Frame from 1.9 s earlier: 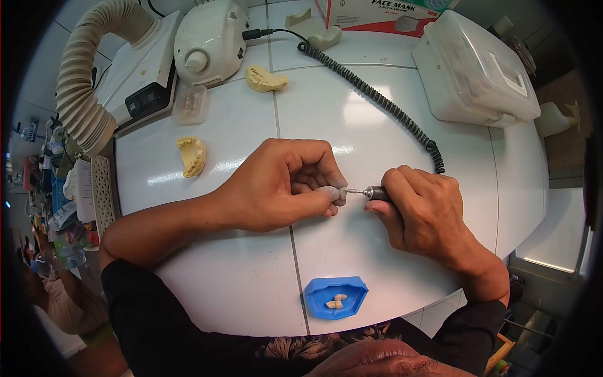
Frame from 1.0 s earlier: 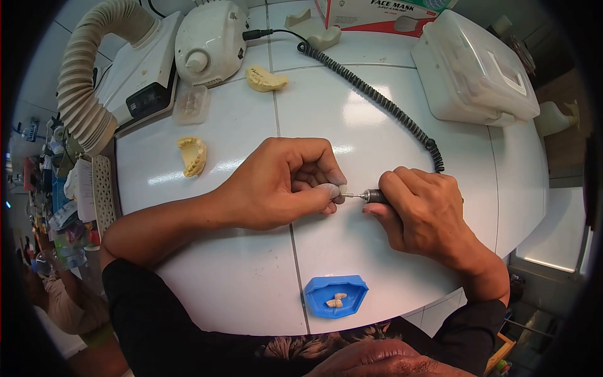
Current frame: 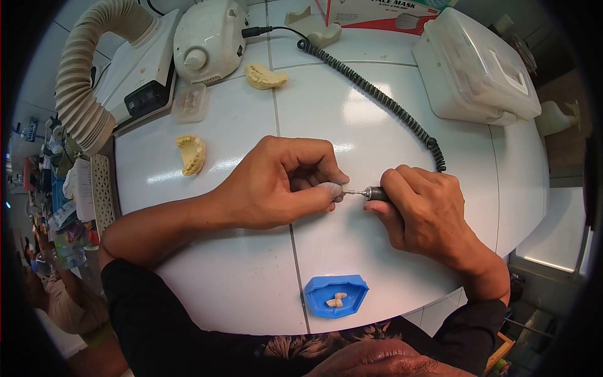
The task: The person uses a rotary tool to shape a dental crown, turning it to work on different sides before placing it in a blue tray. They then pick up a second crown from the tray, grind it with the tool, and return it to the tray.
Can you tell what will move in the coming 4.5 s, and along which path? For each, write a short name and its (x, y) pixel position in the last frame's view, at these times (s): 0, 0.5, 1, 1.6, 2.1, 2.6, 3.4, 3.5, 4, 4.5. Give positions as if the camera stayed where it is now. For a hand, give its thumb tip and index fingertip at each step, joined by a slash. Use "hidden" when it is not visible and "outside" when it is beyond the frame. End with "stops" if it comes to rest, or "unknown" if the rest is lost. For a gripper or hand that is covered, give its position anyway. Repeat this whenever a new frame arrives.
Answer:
corded rotary tool handpiece: (380, 194) (382, 191) (393, 179) (396, 179) (397, 218) (361, 261) (370, 265) (374, 263) (392, 190) (385, 189)
left hand: (329, 194)/(335, 190) (330, 195)/(337, 186) (332, 198)/(339, 181) (336, 188)/(338, 177) (335, 193)/(337, 182) (331, 222)/(338, 212) (339, 233)/(344, 217) (341, 229)/(347, 214) (338, 202)/(343, 177) (336, 200)/(339, 177)
right hand: (367, 203)/(397, 198) (369, 203)/(399, 197) (379, 190)/(404, 187) (382, 187)/(405, 185) (366, 224)/(402, 202) (371, 236)/(370, 228) (376, 239)/(368, 234) (374, 237)/(370, 231) (367, 208)/(400, 190) (374, 199)/(393, 191)

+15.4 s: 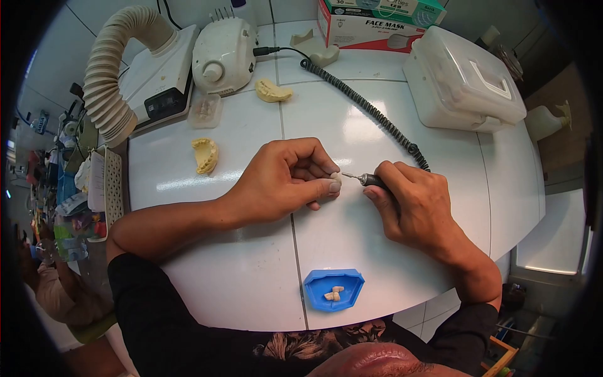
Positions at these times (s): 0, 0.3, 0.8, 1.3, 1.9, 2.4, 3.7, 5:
corded rotary tool handpiece: (375, 181) (376, 181) (382, 174) (382, 174) (403, 163) (384, 117) (355, 227) (373, 176)
small ivory dental crown: (335, 176) (336, 177) (334, 171) (333, 164) (361, 135) (357, 129) hidden (329, 160)
left hand: (335, 187)/(332, 177) (333, 186)/(334, 173) (333, 173)/(328, 170) (331, 161)/(332, 157) (328, 171)/(328, 158) (308, 141)/(318, 138) (334, 206)/(344, 190) (328, 175)/(329, 161)
right hand: (367, 189)/(383, 187) (368, 189)/(384, 187) (375, 181)/(390, 180) (375, 182)/(390, 180) (387, 169)/(402, 164) (372, 130)/(375, 120) (364, 219)/(360, 195) (364, 183)/(384, 182)

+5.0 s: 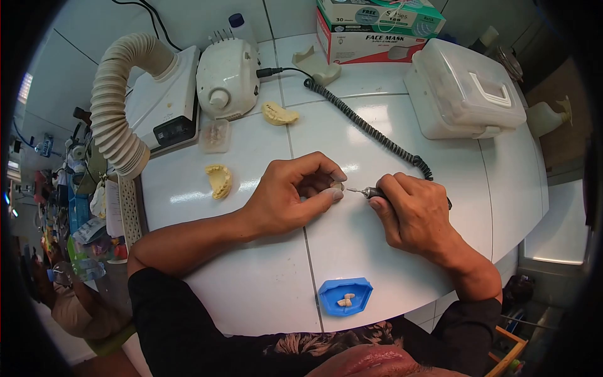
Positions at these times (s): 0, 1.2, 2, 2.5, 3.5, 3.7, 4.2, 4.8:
corded rotary tool handpiece: (378, 194) (372, 195) (372, 194) (387, 183) (371, 193) stops
right hand: (370, 201)/(388, 199) (366, 201)/(380, 197) (366, 202)/(379, 196) (383, 186)/(395, 188) (363, 201)/(379, 196) stops

